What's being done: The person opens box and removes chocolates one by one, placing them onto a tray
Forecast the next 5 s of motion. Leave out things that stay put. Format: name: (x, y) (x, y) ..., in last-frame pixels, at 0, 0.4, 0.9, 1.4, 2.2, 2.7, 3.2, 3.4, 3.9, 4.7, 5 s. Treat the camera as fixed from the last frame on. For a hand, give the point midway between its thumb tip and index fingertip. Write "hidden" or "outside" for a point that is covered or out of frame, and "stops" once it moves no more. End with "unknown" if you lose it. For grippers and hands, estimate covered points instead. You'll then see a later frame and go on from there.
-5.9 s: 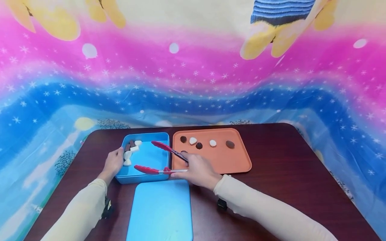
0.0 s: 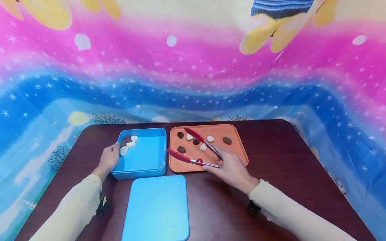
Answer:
red-tipped metal tongs: (200, 153) (185, 155) (170, 154) (156, 155) (145, 156) (143, 155) (143, 154) (144, 154) (148, 152) (187, 149) (201, 152)
white oval chocolate: (124, 151) (124, 151) (124, 151) (124, 151) (124, 151) (124, 151) (124, 150) (124, 149) (126, 146) (161, 139) (175, 140)
right hand: (209, 156) (195, 157) (178, 157) (164, 159) (150, 158) (150, 159) (151, 159) (151, 159) (155, 156) (195, 155) (210, 157)

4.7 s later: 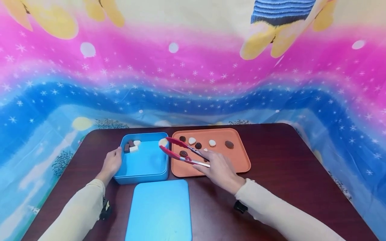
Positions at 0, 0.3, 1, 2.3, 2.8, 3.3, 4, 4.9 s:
red-tipped metal tongs: (189, 153) (203, 156) (231, 156) (235, 140) (234, 138) (231, 138) (203, 148) (175, 154)
white oval chocolate: (163, 143) (177, 144) (206, 142) (217, 134) stops
right hand: (197, 159) (212, 161) (242, 162) (244, 144) (242, 142) (241, 141) (211, 152) (184, 158)

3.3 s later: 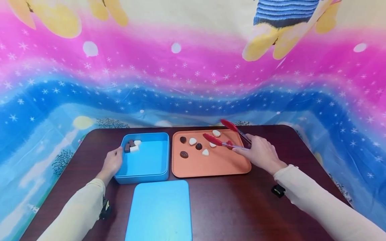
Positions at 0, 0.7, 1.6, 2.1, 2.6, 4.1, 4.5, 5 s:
red-tipped metal tongs: (232, 139) (204, 148) (176, 154) (163, 155) (157, 153) stops
right hand: (242, 142) (212, 153) (184, 158) (171, 159) (164, 156) stops

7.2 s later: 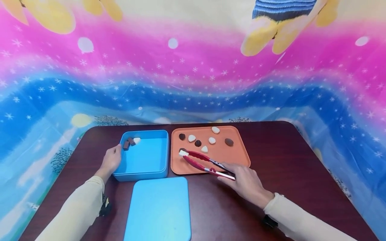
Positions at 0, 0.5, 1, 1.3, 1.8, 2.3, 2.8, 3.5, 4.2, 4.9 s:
red-tipped metal tongs: (212, 166) (221, 169) (224, 169) (224, 168) (216, 163) (202, 159) (190, 157) (172, 150) (160, 145) (154, 146)
white rectangular chocolate: (183, 153) (193, 157) (197, 157) stops
right hand: (220, 171) (230, 174) (233, 174) (233, 173) (226, 168) (213, 165) (201, 160) (180, 152) (167, 149) (161, 148)

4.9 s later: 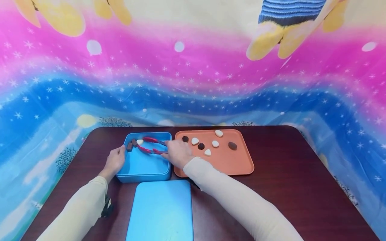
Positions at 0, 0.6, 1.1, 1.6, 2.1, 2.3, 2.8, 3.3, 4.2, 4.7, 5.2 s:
red-tipped metal tongs: (157, 147) (157, 148) (161, 146) (165, 149) (172, 153) (177, 156) (193, 159) (207, 169) (234, 173) (252, 173) (261, 171)
white heart-shaped chocolate: (140, 142) (139, 141) (142, 138) (142, 140) (148, 143) (151, 144) (166, 147) (179, 156) (205, 158) (225, 155) (235, 154)
right hand: (164, 150) (164, 151) (168, 149) (173, 153) (181, 158) (186, 160) (203, 164) (215, 175) (245, 179) (261, 179) (270, 179)

